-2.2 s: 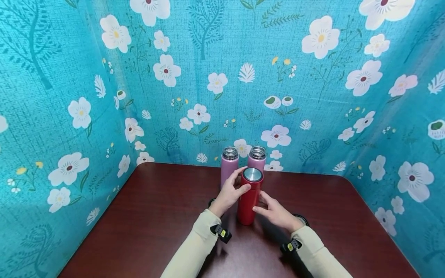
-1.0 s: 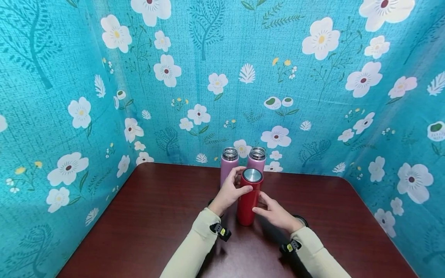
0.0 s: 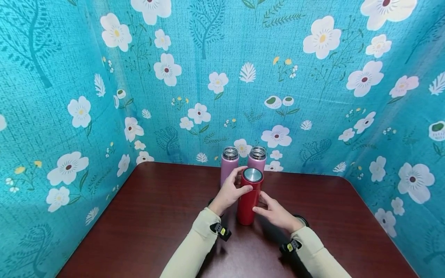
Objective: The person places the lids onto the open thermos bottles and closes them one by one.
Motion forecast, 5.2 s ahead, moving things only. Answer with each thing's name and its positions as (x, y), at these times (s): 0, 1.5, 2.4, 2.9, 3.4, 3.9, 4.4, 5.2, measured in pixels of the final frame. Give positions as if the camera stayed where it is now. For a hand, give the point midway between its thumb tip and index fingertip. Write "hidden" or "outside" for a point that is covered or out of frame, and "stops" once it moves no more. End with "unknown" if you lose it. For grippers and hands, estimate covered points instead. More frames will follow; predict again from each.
red thermos bottle: (248, 204) (256, 202) (285, 186) (294, 184) (300, 182) (302, 180) stops
red lid with steel top: (253, 178) (259, 176) (291, 162) (301, 161) (310, 159) stops
left hand: (254, 177) (244, 183) (224, 201) (217, 205) (215, 207) (214, 207) (216, 202) (220, 199)
right hand: (255, 200) (260, 197) (291, 183) (301, 181) (309, 178) (311, 177) (306, 197) (274, 181)

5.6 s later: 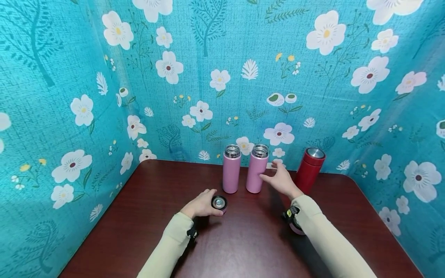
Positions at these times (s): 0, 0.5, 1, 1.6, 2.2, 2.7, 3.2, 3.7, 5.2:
pink thermos bottle: (257, 170) (257, 170) (257, 170) (257, 173) (257, 185) (258, 198) (256, 208) stops
pink lid with steel top: (219, 204) (220, 204) (220, 203) (220, 205) (220, 199) (222, 189) (223, 186) (224, 183) (226, 179)
left hand: (223, 202) (224, 205) (224, 207) (224, 209) (226, 201) (229, 190) (228, 187) (230, 184) (228, 180)
right hand: (270, 168) (263, 161) (262, 162) (262, 166) (262, 176) (263, 189) (261, 199) (260, 201) (265, 203)

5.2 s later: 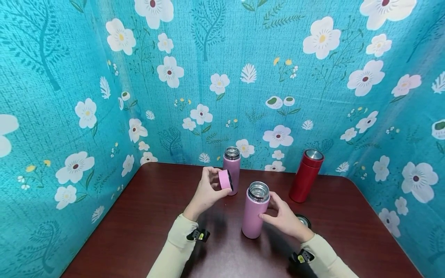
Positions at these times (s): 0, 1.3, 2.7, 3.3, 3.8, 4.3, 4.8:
pink lid with steel top: (225, 180) (227, 178) (240, 176) (253, 183) (258, 185) stops
left hand: (227, 181) (233, 177) (245, 174) (258, 181) (263, 185) stops

